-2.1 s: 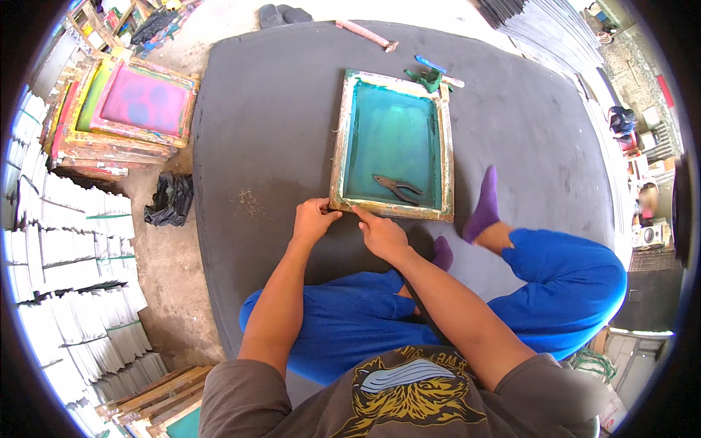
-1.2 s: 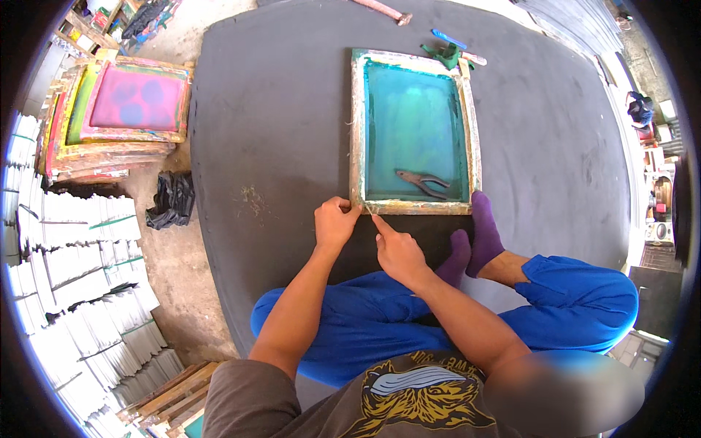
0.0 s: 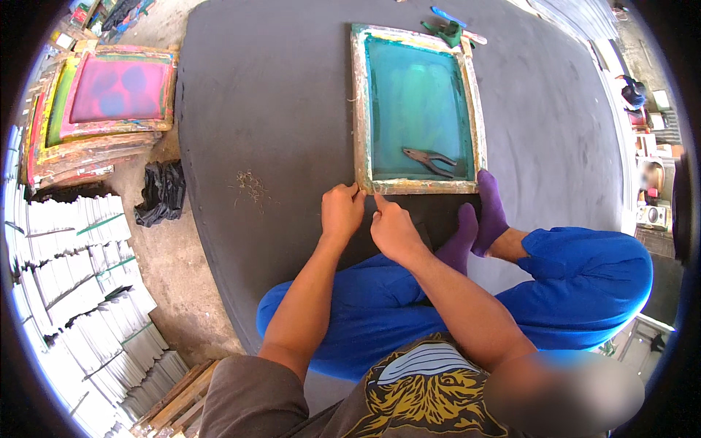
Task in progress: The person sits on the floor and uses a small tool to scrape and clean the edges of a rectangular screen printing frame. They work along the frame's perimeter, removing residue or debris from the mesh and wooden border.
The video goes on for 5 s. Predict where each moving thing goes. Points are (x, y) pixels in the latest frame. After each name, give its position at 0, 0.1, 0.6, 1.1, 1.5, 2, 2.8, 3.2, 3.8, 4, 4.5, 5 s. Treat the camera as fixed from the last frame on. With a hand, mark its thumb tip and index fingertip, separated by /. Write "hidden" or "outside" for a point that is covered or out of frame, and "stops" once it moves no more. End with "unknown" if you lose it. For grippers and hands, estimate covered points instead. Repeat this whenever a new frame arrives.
wooden screen printing frame with teal mesh: (417, 111) (416, 111) (420, 109) (417, 108) (418, 108) (416, 108) (419, 108) (400, 126) (409, 139) stops
small red-handled screwdriver: (376, 195) (374, 195) (377, 199) (373, 195) (376, 206) (373, 201) (411, 178) (367, 185) (361, 164) (351, 166) (343, 166) (342, 162)
left hand: (363, 192)/(357, 187) (361, 191)/(356, 187) (361, 186)/(356, 184) (359, 187)/(355, 181) (359, 187)/(356, 180) (357, 188)/(354, 182) (360, 187)/(351, 179) (314, 174)/(309, 171) (329, 174)/(316, 156) (332, 177)/(319, 159) (330, 177)/(318, 163) (323, 174)/(310, 159)
right hand: (376, 216)/(379, 192) (375, 221)/(379, 201) (375, 211)/(380, 187) (372, 213)/(376, 188) (372, 211)/(374, 210) (373, 203)/(364, 208) (408, 188)/(414, 174) (367, 198)/(376, 191) (361, 173)/(360, 157) (358, 176)/(351, 158) (361, 178)/(348, 164) (358, 170)/(344, 160)

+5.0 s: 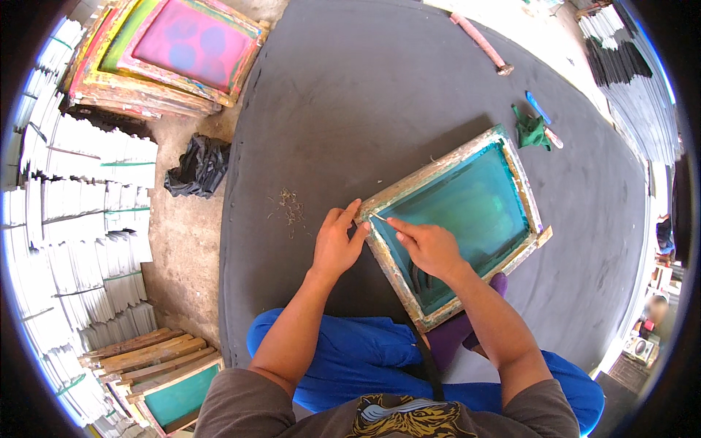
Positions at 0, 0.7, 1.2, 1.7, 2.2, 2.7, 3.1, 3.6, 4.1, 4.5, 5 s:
left hand: (366, 225)/(359, 205) (350, 220)/(352, 207) (351, 220)/(353, 206) (346, 219)/(353, 202) (344, 219)/(353, 201) (346, 219)/(352, 202) (347, 219)/(353, 203) (348, 218)/(353, 204) (354, 212)/(356, 201) stops
right hand: (399, 236)/(390, 220) (397, 242)/(385, 223) (392, 255)/(385, 228) (379, 247)/(381, 223) (379, 247)/(378, 228) (381, 238)/(384, 218) (385, 248)/(381, 222) (386, 233)/(381, 213) (390, 244)/(389, 219) stops

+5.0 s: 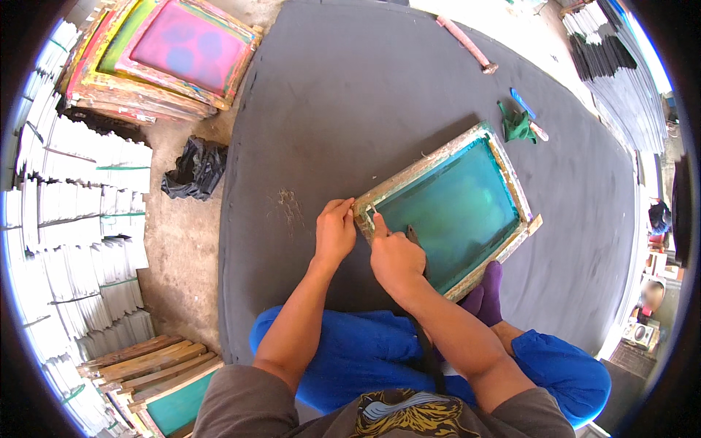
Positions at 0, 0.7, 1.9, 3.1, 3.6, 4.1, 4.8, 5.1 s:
small red-handled screwdriver: (376, 215) (374, 215) (387, 214) (379, 212) (386, 223) (386, 213) (383, 209) (393, 210)
right hand: (382, 240)/(380, 217) (381, 243)/(379, 222) (393, 236)/(390, 216) (387, 237)/(385, 219) (387, 227)/(388, 211) (390, 228)/(390, 204) (386, 212)/(382, 198) (399, 232)/(397, 212)

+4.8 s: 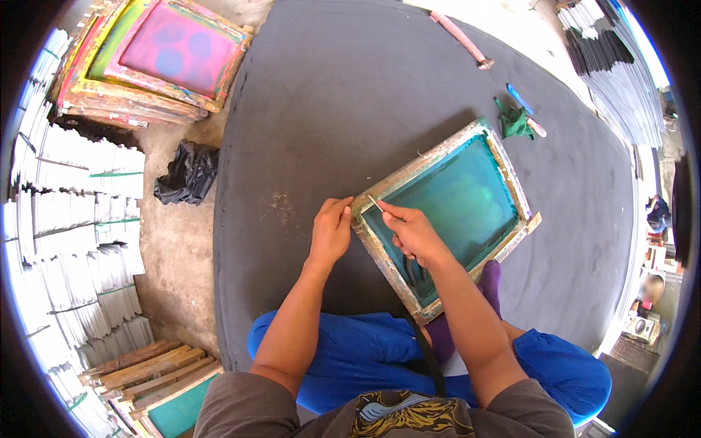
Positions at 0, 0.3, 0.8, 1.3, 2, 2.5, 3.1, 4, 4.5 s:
left hand: (347, 208)/(350, 198) (358, 212)/(355, 195) (359, 213)/(355, 196) (356, 212)/(355, 195) (353, 209)/(355, 196) (354, 210)/(355, 196) (355, 210)/(356, 196) (360, 216)/(358, 196) (360, 214)/(358, 194)
right hand: (384, 213)/(380, 198) (398, 233)/(395, 212) (395, 231)/(393, 212) (393, 232)/(391, 210) (390, 229)/(390, 208) (386, 227)/(388, 202) (391, 214)/(390, 193) (398, 229)/(396, 204) (395, 224)/(395, 203)

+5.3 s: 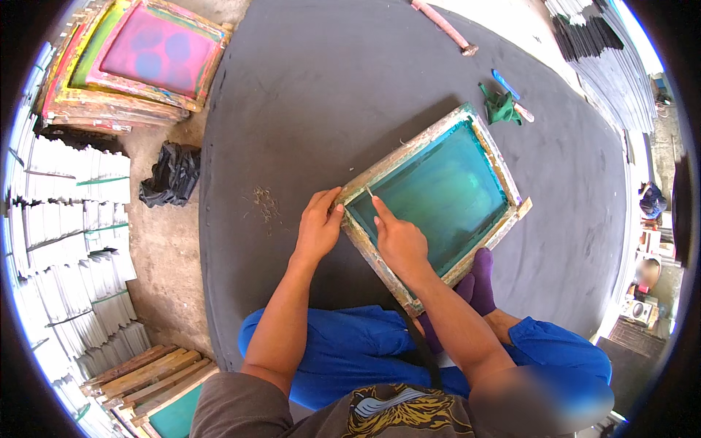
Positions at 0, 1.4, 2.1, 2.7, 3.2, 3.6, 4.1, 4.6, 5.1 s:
right hand: (378, 222)/(378, 200) (380, 214)/(378, 191) (388, 216)/(385, 195) (388, 214)/(385, 194) (389, 214)/(384, 188) (383, 213)/(382, 192) (382, 215)/(380, 197) (382, 214)/(381, 192) (387, 205)/(380, 192)

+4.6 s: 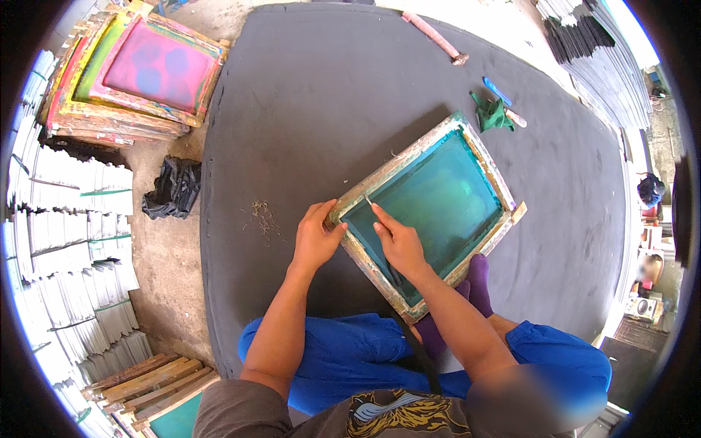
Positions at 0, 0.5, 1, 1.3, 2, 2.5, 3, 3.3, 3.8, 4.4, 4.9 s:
right hand: (375, 224)/(374, 202) (381, 215)/(373, 203) (386, 218)/(382, 199) (382, 216)/(378, 199) (375, 221)/(376, 197) (376, 217)/(372, 196) (379, 214)/(376, 196) (385, 215)/(383, 195) (387, 215)/(384, 196) (382, 214)/(379, 194) (382, 209)/(380, 190)

